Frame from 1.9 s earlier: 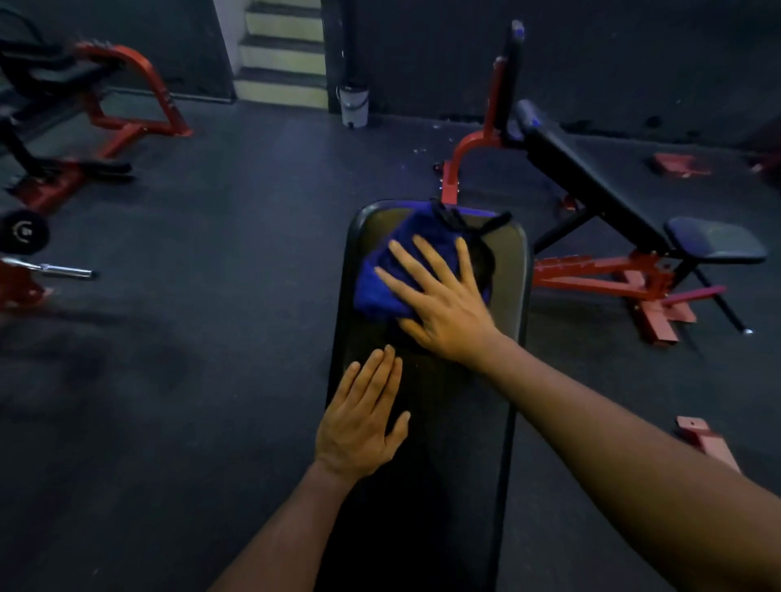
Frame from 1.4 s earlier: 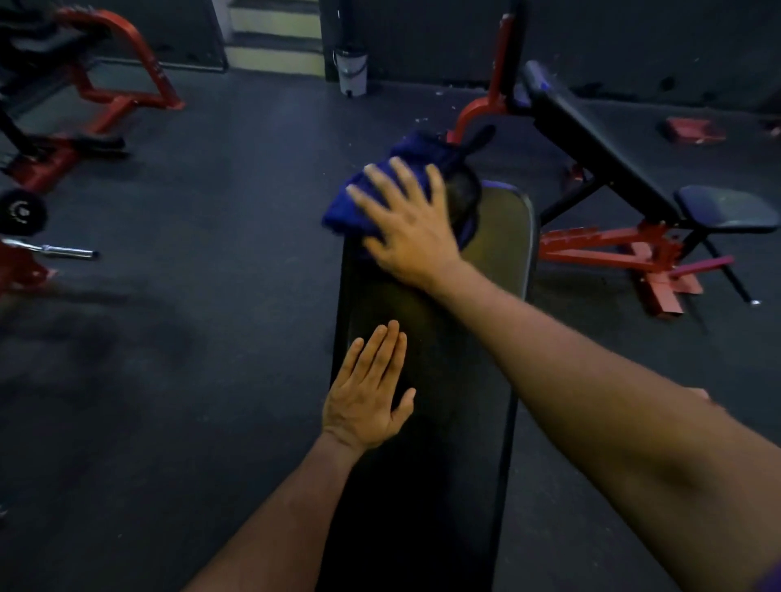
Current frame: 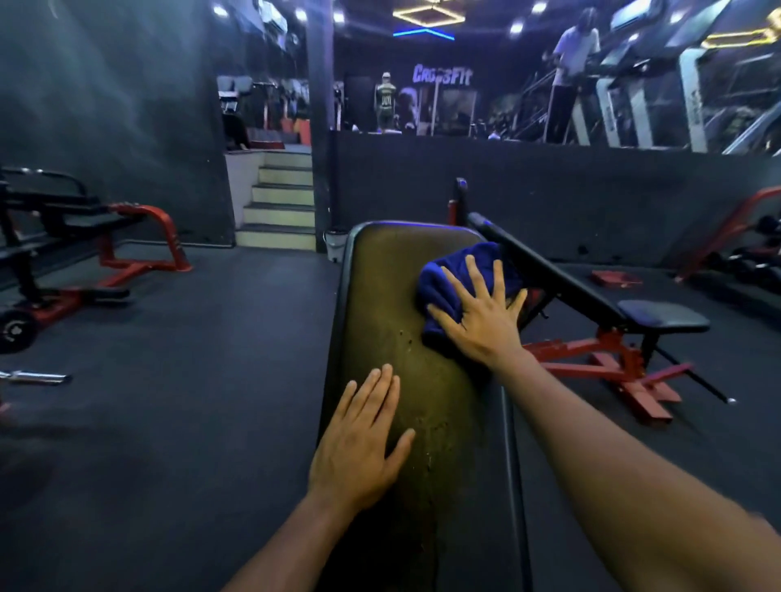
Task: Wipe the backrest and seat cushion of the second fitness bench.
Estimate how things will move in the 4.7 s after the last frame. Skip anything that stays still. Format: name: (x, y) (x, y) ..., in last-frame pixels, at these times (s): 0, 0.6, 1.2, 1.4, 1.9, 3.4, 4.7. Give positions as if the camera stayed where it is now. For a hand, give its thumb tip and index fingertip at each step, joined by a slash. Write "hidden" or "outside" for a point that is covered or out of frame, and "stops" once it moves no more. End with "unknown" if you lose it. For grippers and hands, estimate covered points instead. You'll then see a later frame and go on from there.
blue cleaning cloth: (466, 290) (470, 382) (461, 366) (463, 295) (468, 341) (400, 330) (475, 517)
left hand: (411, 431)/(394, 379) (394, 444)/(382, 393) (392, 447)/(380, 397) (391, 444)/(379, 394) (393, 514)/(374, 451) (384, 540)/(374, 479) (375, 541)/(366, 479)
right hand: (434, 307)/(445, 269) (463, 422)/(443, 370) (449, 400)/(434, 352) (448, 310)/(450, 274) (455, 351)/(444, 311) (392, 366)/(368, 323) (453, 555)/(446, 483)

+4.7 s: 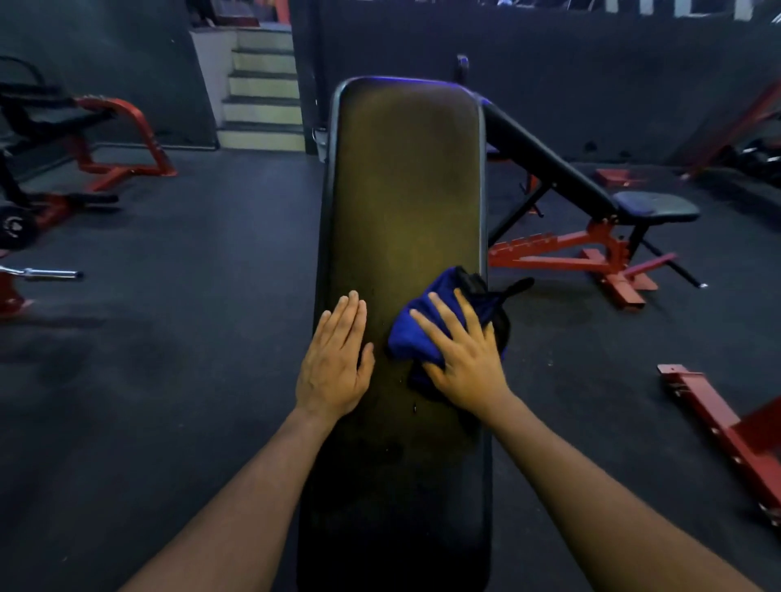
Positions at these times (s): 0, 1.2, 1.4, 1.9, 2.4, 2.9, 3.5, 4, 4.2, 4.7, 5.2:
blue cleaning cloth: (447, 327) (437, 341) (401, 285) (370, 323) (347, 318) (349, 303) (458, 346) (448, 347) (452, 407) (444, 413) (380, 412)
left hand: (366, 345)/(358, 303) (363, 235)/(381, 200) (369, 207)/(387, 172) (374, 200)/(387, 166) (370, 208)/(381, 173) (372, 208)/(382, 172) (390, 320)/(410, 286) stops
right hand: (428, 353)/(424, 304) (420, 369)/(410, 323) (376, 318)/(375, 272) (342, 365)/(337, 312) (318, 363)/(316, 313) (324, 348)/(320, 296) (431, 381)/(434, 333) (419, 373)/(425, 332) (423, 447)/(427, 399) (417, 440)/(418, 395) (345, 440)/(352, 393)

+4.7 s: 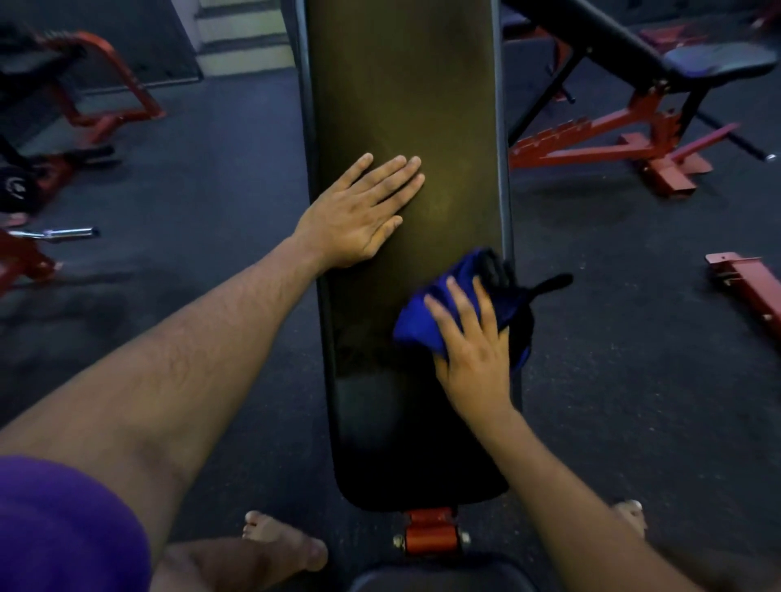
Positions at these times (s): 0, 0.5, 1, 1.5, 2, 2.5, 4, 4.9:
blue cleaning cloth: (464, 314) (396, 320) (379, 305) (374, 307) (440, 394) (354, 400) (485, 453) (378, 483)
left hand: (396, 217)/(414, 174) (394, 220)/(410, 177) (392, 215)/(405, 173) (391, 215)/(406, 173) (393, 219)/(405, 172) (395, 248)/(402, 202) (410, 309)/(424, 264) (411, 311)/(427, 263)
right hand: (437, 344)/(434, 298) (362, 351)/(363, 304) (356, 335)/(353, 289) (352, 343)/(347, 297) (437, 437)/(411, 387) (360, 436)/(338, 408) (475, 480)/(444, 463) (401, 539)/(382, 531)

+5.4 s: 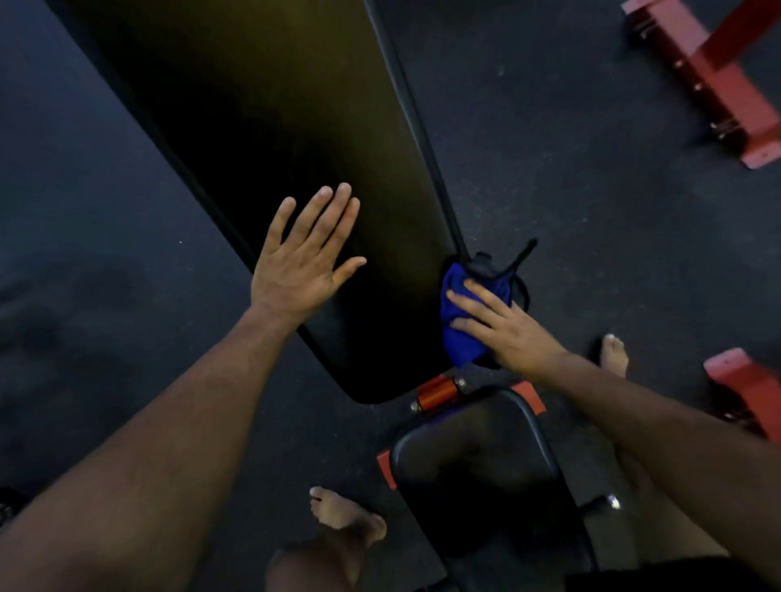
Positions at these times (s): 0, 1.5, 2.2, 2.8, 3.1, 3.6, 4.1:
blue cleaning cloth: (477, 308) (609, 568) (546, 433) (537, 414) (547, 427) (563, 469) (625, 473)
left hand: (358, 253)/(347, 196) (519, 487)/(506, 440) (519, 487)/(508, 439) (514, 485)/(506, 437) (514, 486)/(507, 439) (512, 485)/(505, 438) (517, 489)/(511, 442)
right hand: (488, 332)/(457, 312) (601, 555)/(599, 533) (542, 437)/(536, 414) (532, 418)/(524, 401) (542, 437)/(537, 422) (554, 469)/(550, 449) (627, 475)/(631, 452)

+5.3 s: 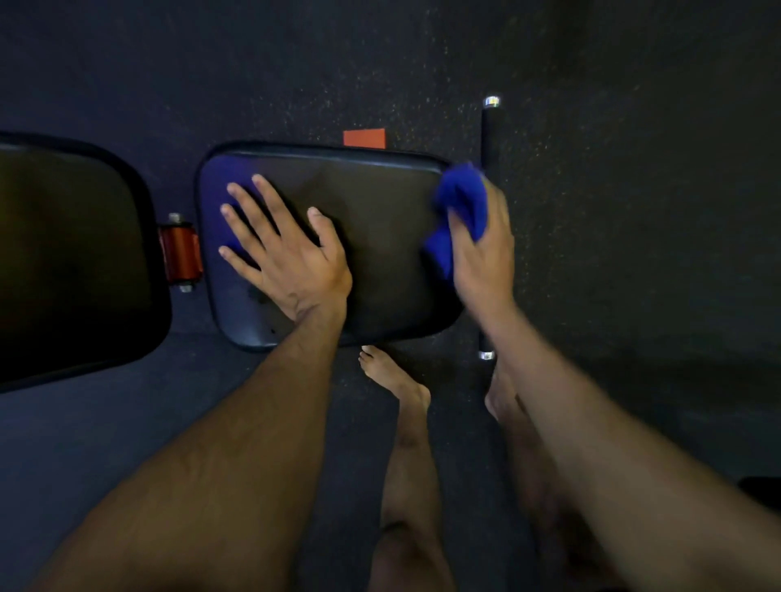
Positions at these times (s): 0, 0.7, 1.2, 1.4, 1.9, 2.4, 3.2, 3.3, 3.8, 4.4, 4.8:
blue cleaning cloth: (458, 217) (456, 260) (463, 250) (452, 339) (451, 355) (292, 342) (274, 348) (301, 341) (325, 340) (206, 321) (176, 345)
left hand: (305, 215)/(250, 186) (303, 215)/(249, 185) (309, 211)/(259, 180) (310, 211)/(261, 179) (352, 271)/(398, 230) (346, 260)/(393, 225) (340, 264)/(392, 230) (338, 265)/(390, 233) (342, 258)/(392, 232) (324, 266)/(382, 232) (324, 261)/(381, 234)
right hand: (445, 202)/(456, 165) (445, 259)/(467, 217) (449, 255)/(470, 235) (449, 334)/(471, 315) (455, 349)/(476, 336) (280, 329)/(325, 347) (269, 338)/(319, 356) (294, 338)/(344, 349) (302, 334)/(347, 350) (177, 315)/(185, 277) (153, 364)/(158, 316)

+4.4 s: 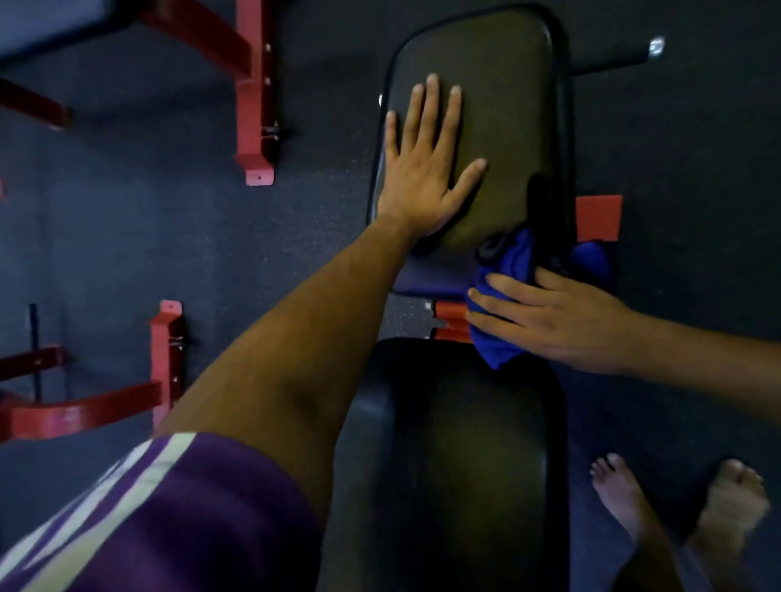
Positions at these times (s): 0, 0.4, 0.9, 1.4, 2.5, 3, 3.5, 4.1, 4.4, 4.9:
blue cleaning cloth: (522, 293) (539, 307) outside outside (426, 303) (535, 284) (430, 287) (404, 285) (444, 286) (422, 266)
left hand: (474, 162)/(445, 101) (469, 160)/(446, 101) (461, 152)/(447, 99) (431, 151)/(401, 126) (453, 187)/(423, 226) (459, 165)/(451, 212) (465, 159)/(455, 209) (466, 156)/(454, 209) (462, 159)/(453, 206) (467, 372)/(445, 439)
right hand: (512, 322)/(471, 303) (563, 347)/(497, 309) (548, 25)/outside outside (426, 294)/(433, 305) (517, 273)/(527, 291) (431, 281)/(448, 305) (405, 278)/(415, 302) (438, 273)/(450, 307) (468, 251)/(448, 300)

